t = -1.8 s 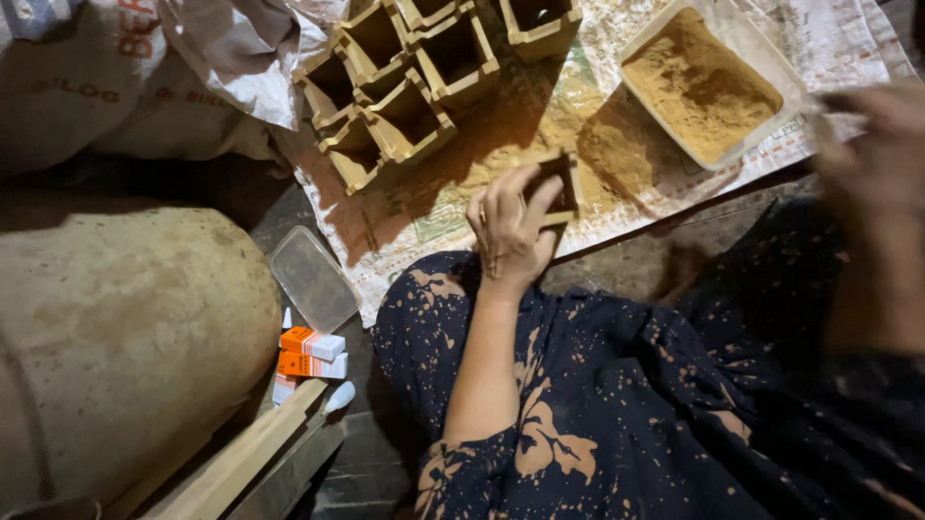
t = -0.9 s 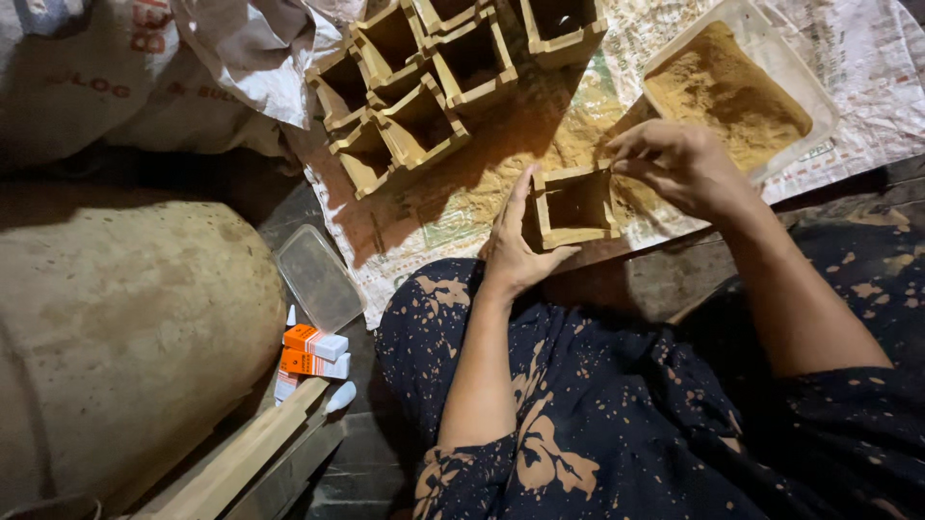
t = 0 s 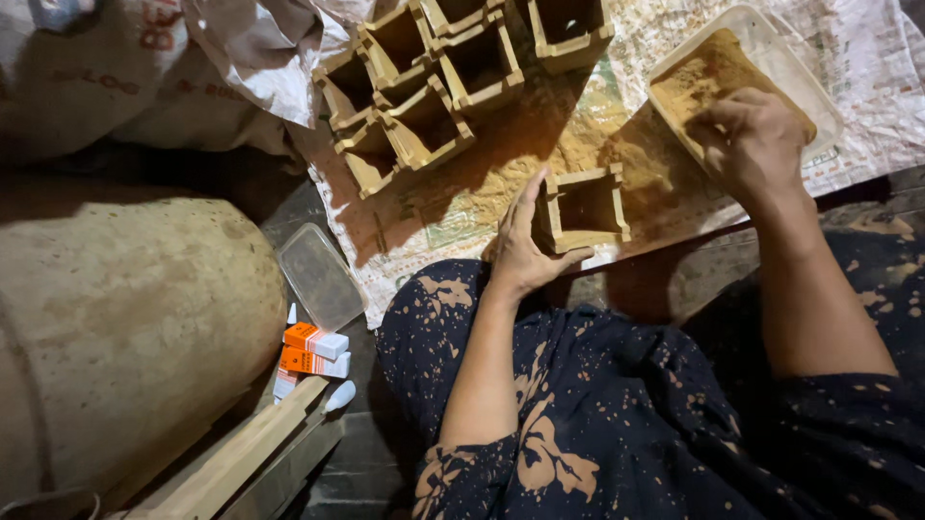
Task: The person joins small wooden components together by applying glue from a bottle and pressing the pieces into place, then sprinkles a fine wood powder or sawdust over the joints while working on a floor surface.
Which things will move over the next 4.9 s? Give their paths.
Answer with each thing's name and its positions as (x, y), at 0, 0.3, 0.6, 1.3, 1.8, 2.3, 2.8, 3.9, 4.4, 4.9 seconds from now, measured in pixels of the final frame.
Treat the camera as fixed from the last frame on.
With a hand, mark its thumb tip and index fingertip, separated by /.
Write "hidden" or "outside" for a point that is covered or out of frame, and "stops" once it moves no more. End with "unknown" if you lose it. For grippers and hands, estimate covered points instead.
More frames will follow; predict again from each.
small square wooden pot: (584, 209) (583, 209) (583, 209) (586, 208) (587, 206) (573, 205) (569, 207) (554, 192) (557, 195) (564, 198)
left hand: (595, 255)/(543, 170) (593, 254)/(543, 172) (596, 256)/(544, 169) (598, 252)/(545, 176) (590, 243)/(549, 180) (593, 238)/(552, 180) (588, 238)/(548, 178) (567, 233)/(506, 165) (572, 232)/(508, 167) (569, 242)/(518, 163)
right hand: (692, 121)/(692, 118) (636, 177)/(631, 174) (617, 179)/(622, 164) (705, 108)/(701, 112) (628, 161)/(623, 165) (583, 195)/(567, 188) (584, 189)/(566, 188) (714, 145)/(716, 142) (646, 196)/(652, 206) (604, 217)/(614, 204)

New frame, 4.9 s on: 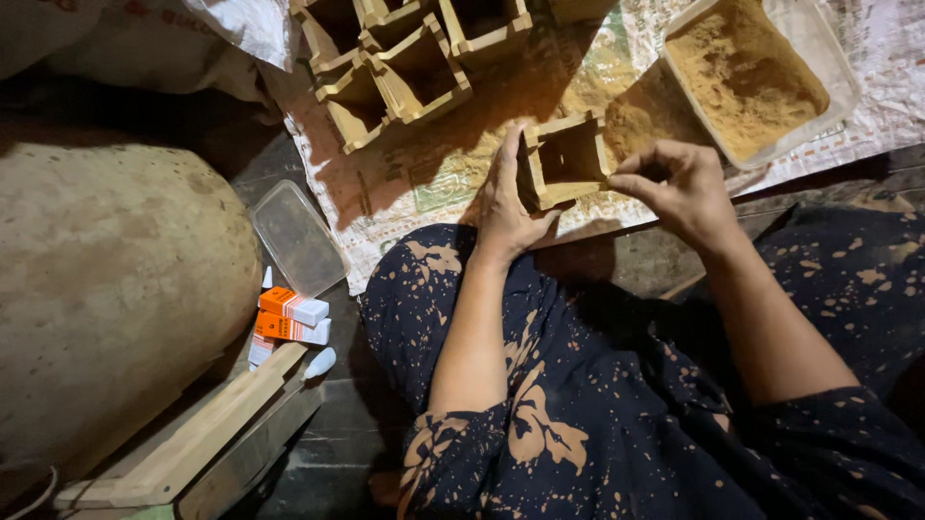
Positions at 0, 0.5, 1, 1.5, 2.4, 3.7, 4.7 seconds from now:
right hand: (606, 183)/(617, 169) (617, 161)/(619, 151) (689, 117)/(681, 144) (754, 119)/(736, 124) (579, 198)/(572, 210) (763, 117)/(738, 121) (609, 184)/(624, 171)

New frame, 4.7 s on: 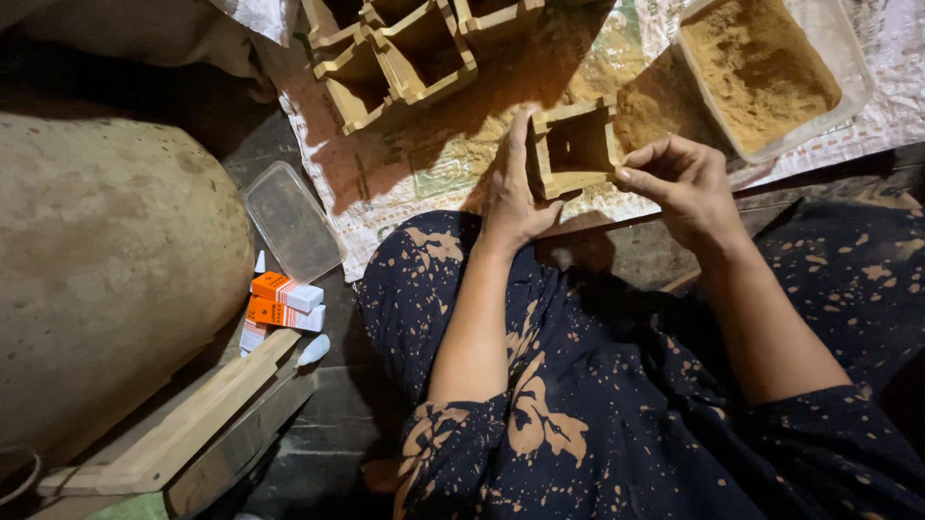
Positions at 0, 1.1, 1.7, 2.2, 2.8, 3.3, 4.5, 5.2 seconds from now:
small white glue bottle: hidden hidden hidden (623, 220) (678, 188) (659, 197) (667, 192) (649, 139)
left hand: (572, 199)/(531, 104) (570, 194)/(514, 124) (575, 191)/(525, 118) (574, 196)/(521, 113) (578, 192)/(519, 111) (579, 191)/(519, 108) (577, 189)/(514, 115) (573, 193)/(526, 115)
right hand: (616, 174)/(631, 161) (874, 172)/(885, 163) outside (621, 213)/(618, 200) (659, 201)/(682, 168) (654, 190)/(664, 184) (661, 179)/(677, 181) (646, 124)/(655, 126)

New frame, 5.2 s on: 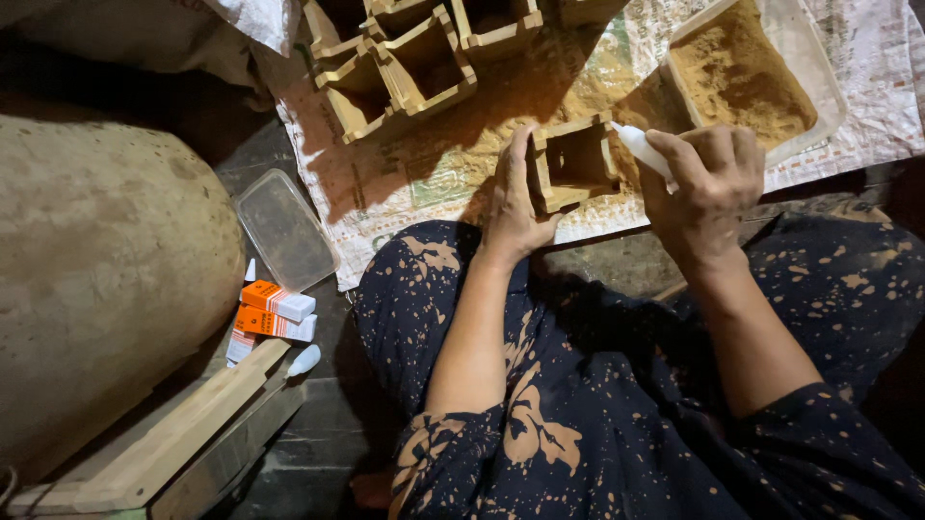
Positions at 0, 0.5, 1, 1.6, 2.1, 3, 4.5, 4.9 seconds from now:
small square wooden pot: (574, 163) (574, 165) (574, 164) (579, 166) (580, 170) (580, 171) (572, 159) (543, 158)
small white glue bottle: (645, 150) (640, 152) (645, 151) (638, 157) (586, 168) (585, 167) (580, 222) (733, 130)
left hand: (569, 202)/(526, 126) (575, 201)/(526, 127) (571, 201)/(527, 129) (579, 202)/(535, 130) (544, 175)/(544, 131) (547, 176)/(544, 131) (557, 194)/(523, 128) (503, 218)/(471, 136)
right hand: (642, 136)/(651, 139) (636, 139)/(645, 141) (646, 140)/(650, 142) (624, 149)/(655, 136) (593, 155)/(600, 149) (609, 152)/(600, 147) (586, 200)/(593, 205) (729, 134)/(753, 104)

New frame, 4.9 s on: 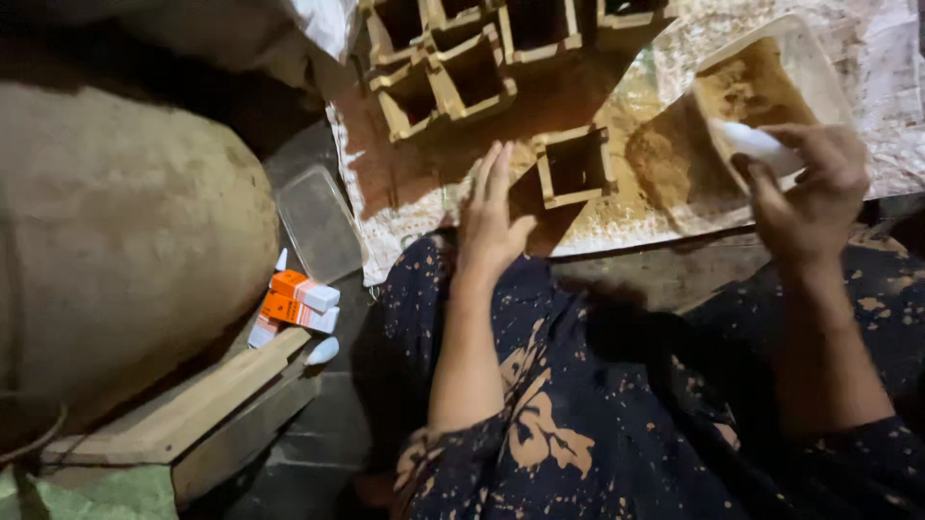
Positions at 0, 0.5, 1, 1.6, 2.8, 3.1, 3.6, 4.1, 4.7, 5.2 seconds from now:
small square wooden pot: (574, 166) (581, 162) outside outside outside hidden hidden hidden hidden hidden
small square wooden pot: (633, 12) (633, 12) (633, 12) (633, 12) (544, 169) (545, 185) (571, 183) (574, 189) stops
small white glue bottle: (754, 146) (841, 127) (916, 121) (911, 119) (923, 206) outside (909, 198) stops
left hand: (531, 221)/(508, 142) (578, 199)/(594, 183) outside outside (528, 190)/(514, 191) (534, 197)/(519, 200) (575, 194)/(520, 173) (569, 214)/(547, 189) (595, 226)/(541, 185) (602, 218)/(544, 180)
right hand: (749, 154)/(772, 126) (793, 137)/(811, 124) (853, 133)/(866, 123) (848, 135)/(879, 124) outside outside (750, 154)/(745, 153) (649, 168)/(663, 169) (621, 168)/(640, 153) (622, 171)/(639, 159)

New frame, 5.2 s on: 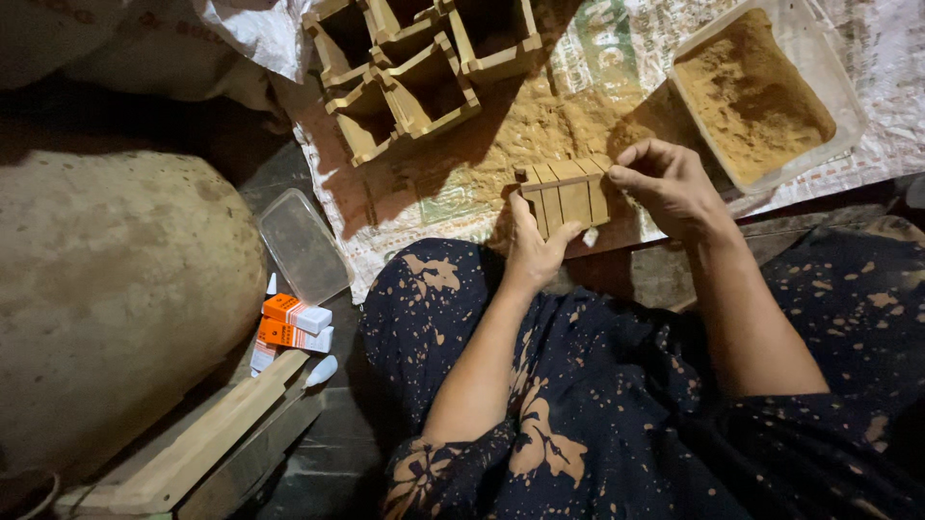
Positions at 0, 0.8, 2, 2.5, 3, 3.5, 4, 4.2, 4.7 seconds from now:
small square wooden pot: (564, 196) (579, 192) (571, 192) (571, 190) (578, 191) (574, 189) (576, 193) (575, 193) (582, 188)
left hand: (588, 226)/(526, 186) (586, 225)/(518, 190) (579, 226)/(540, 188) (568, 230)/(535, 191) (592, 225)/(542, 182) (582, 222)/(544, 183) (582, 230)/(550, 181) (575, 230)/(546, 182) (589, 231)/(524, 176)
right hand: (602, 180)/(620, 165) (749, 131)/(751, 118) (565, 199)/(576, 166) (565, 205)/(573, 172) (730, 116)/(731, 98) (618, 172)/(621, 169) (562, 188)/(581, 161) (575, 158)/(587, 144) (751, 124)/(747, 120)

